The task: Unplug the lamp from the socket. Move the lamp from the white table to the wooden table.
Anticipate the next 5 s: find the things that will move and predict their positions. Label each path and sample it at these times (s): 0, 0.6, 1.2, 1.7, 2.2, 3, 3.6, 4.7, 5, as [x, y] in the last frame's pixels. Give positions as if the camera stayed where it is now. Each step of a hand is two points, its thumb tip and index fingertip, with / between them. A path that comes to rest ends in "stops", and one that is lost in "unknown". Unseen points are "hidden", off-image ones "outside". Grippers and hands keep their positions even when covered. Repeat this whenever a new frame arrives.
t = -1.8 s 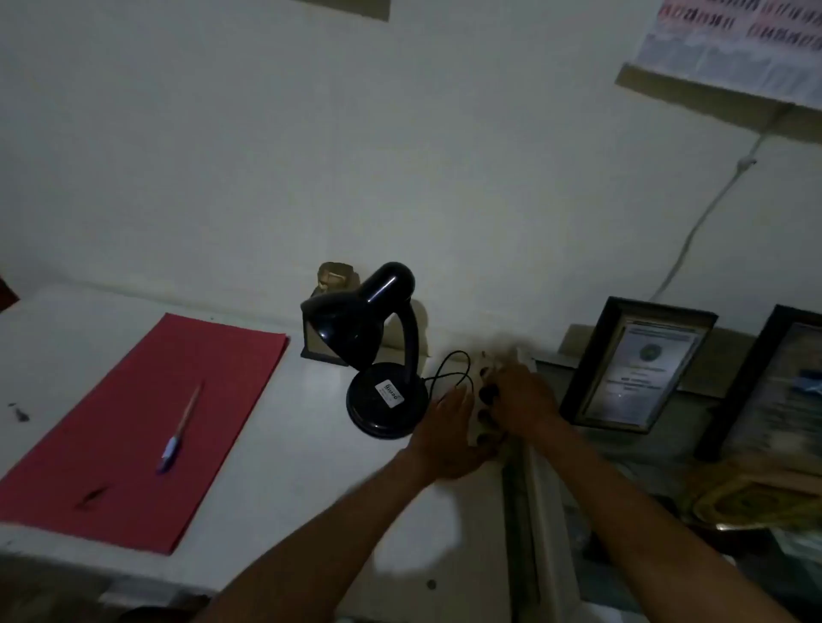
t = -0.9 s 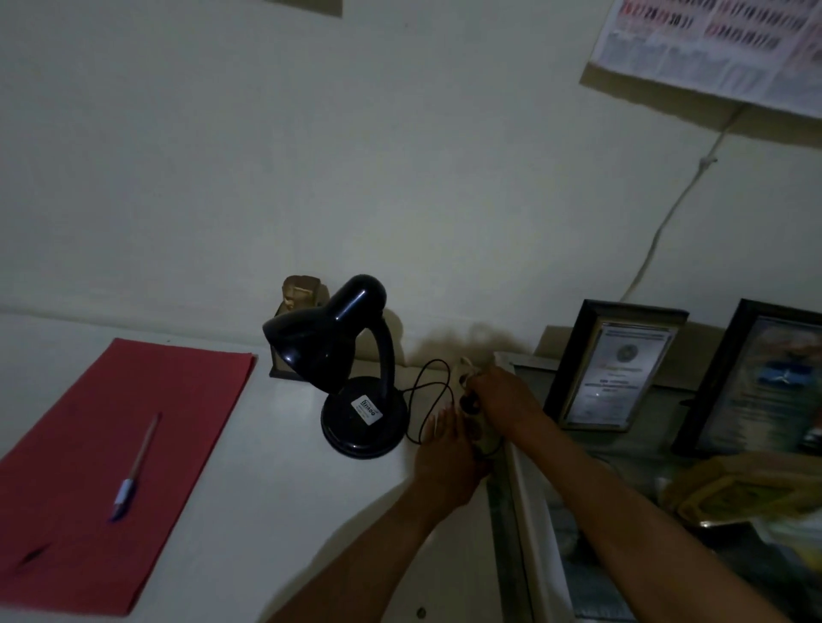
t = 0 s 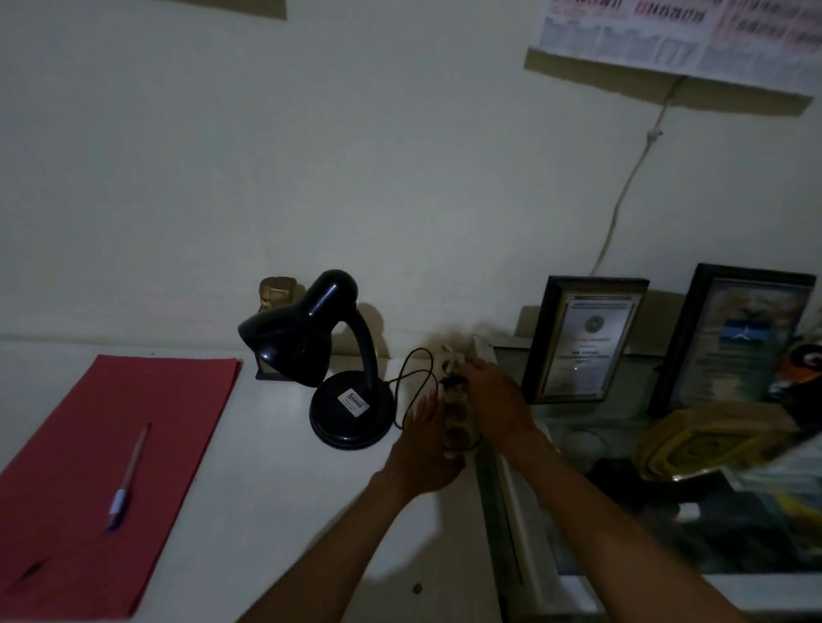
black desk lamp: [329, 358] [329, 358] [329, 358] [329, 358] [332, 360] [318, 356] [322, 360] [360, 368] [392, 399]
black lamp plug with cord: [453, 382] [391, 431] [311, 454] [337, 456] [259, 458] [252, 444] [268, 429] [244, 500] [271, 530]
left hand: [461, 453]/[441, 393] [400, 438]/[414, 459] [317, 451]/[331, 480] [328, 441]/[358, 445] [281, 466]/[287, 453] [271, 451]/[273, 437] [284, 438]/[288, 428] [269, 505]/[274, 489] [296, 535]/[309, 524]
right hand: [466, 383]/[452, 367] [415, 461]/[412, 453] [396, 397]/[392, 394] [347, 479]/[335, 472] [361, 428]/[382, 372] [332, 455]/[366, 383] [344, 360]/[360, 384] [367, 381]/[370, 424] [385, 407]/[397, 463]

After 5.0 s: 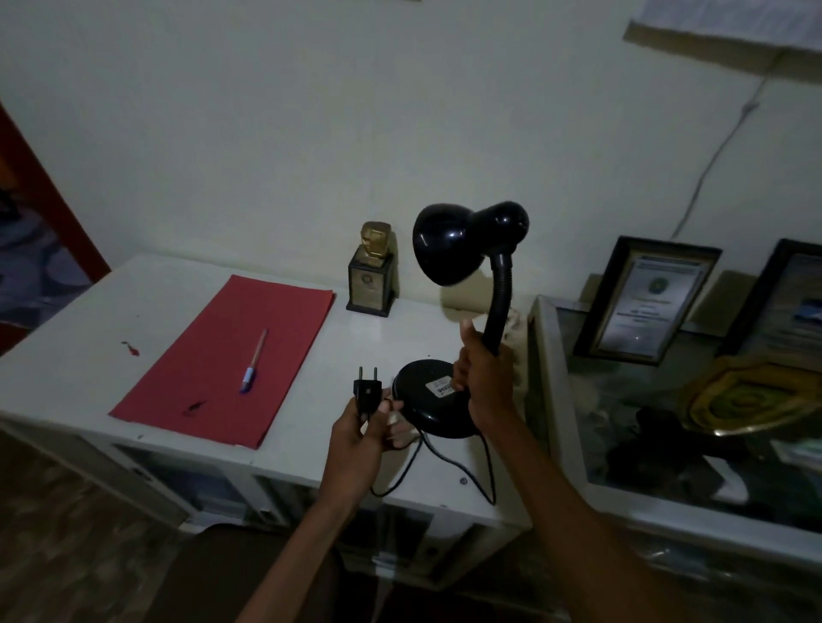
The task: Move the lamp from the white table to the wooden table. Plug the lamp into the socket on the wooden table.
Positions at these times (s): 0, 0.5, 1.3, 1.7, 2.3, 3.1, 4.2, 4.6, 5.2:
black desk lamp: [467, 315] [532, 391] outside hidden hidden hidden hidden hidden hidden
black lamp plug with cord: [367, 393] [402, 494] outside outside hidden hidden hidden hidden hidden
left hand: [384, 402]/[395, 395] [429, 501]/[434, 480] outside outside unknown
right hand: [460, 324]/[465, 364] [593, 396]/[524, 425] outside unknown

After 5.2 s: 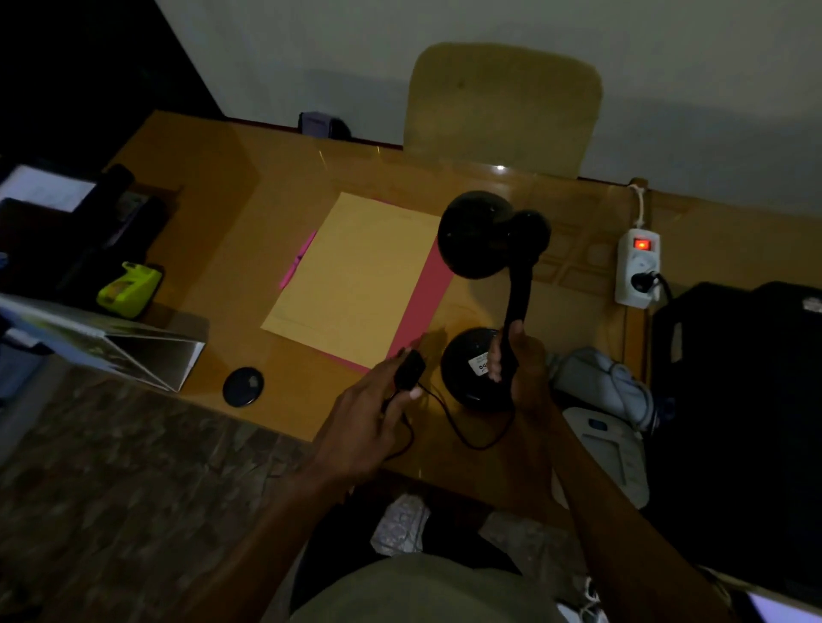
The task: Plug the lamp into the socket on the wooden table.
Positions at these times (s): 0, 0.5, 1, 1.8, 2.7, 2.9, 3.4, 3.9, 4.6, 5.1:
black lamp plug with cord: [410, 370] [437, 396] [431, 382] [603, 237] [695, 139] [666, 177] [662, 247] [655, 257] [650, 259] [648, 259]
left hand: [415, 388]/[413, 343] [441, 416]/[444, 372] [440, 406]/[440, 356] [487, 412]/[473, 401] [612, 333]/[573, 293] [610, 335]/[559, 292] [591, 335]/[547, 297] [595, 320]/[563, 290] [598, 319]/[580, 302] [582, 333]/[565, 302]
right hand: [510, 321]/[489, 358] [516, 346]/[488, 354] [495, 351]/[504, 333] [596, 251]/[591, 269] [708, 148]/[694, 159] [677, 183]/[667, 182] [661, 251]/[659, 246] [656, 260]/[654, 253] [660, 258]/[660, 257] [657, 258]/[649, 255]

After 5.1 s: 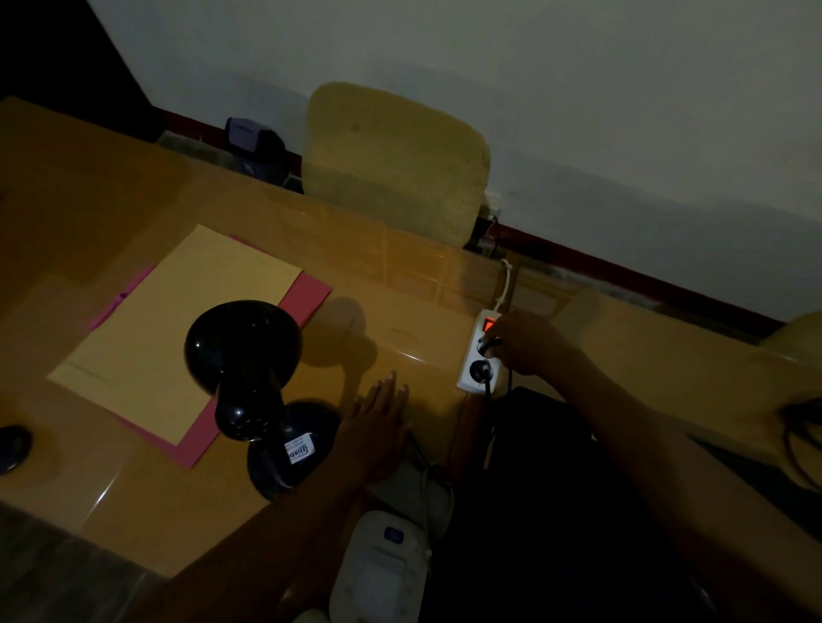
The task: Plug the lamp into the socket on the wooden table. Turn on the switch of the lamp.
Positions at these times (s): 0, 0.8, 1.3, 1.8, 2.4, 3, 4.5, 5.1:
black desk lamp: [259, 396] [259, 396] [259, 396] [278, 389] [203, 440] [200, 444] [190, 454] [190, 454]
left hand: [408, 420]/[403, 381] [407, 419]/[402, 383] [322, 516]/[345, 480] [290, 499]/[263, 421] [231, 555]/[193, 475] [209, 563]/[186, 483] [164, 559]/[175, 490] [133, 560]/[141, 495]
right hand: [493, 348]/[491, 342] [490, 345]/[485, 332] [350, 447]/[343, 406] [317, 495]/[309, 430] [257, 543]/[248, 467] [273, 552]/[284, 545] [139, 581]/[173, 498] [142, 555]/[189, 485]

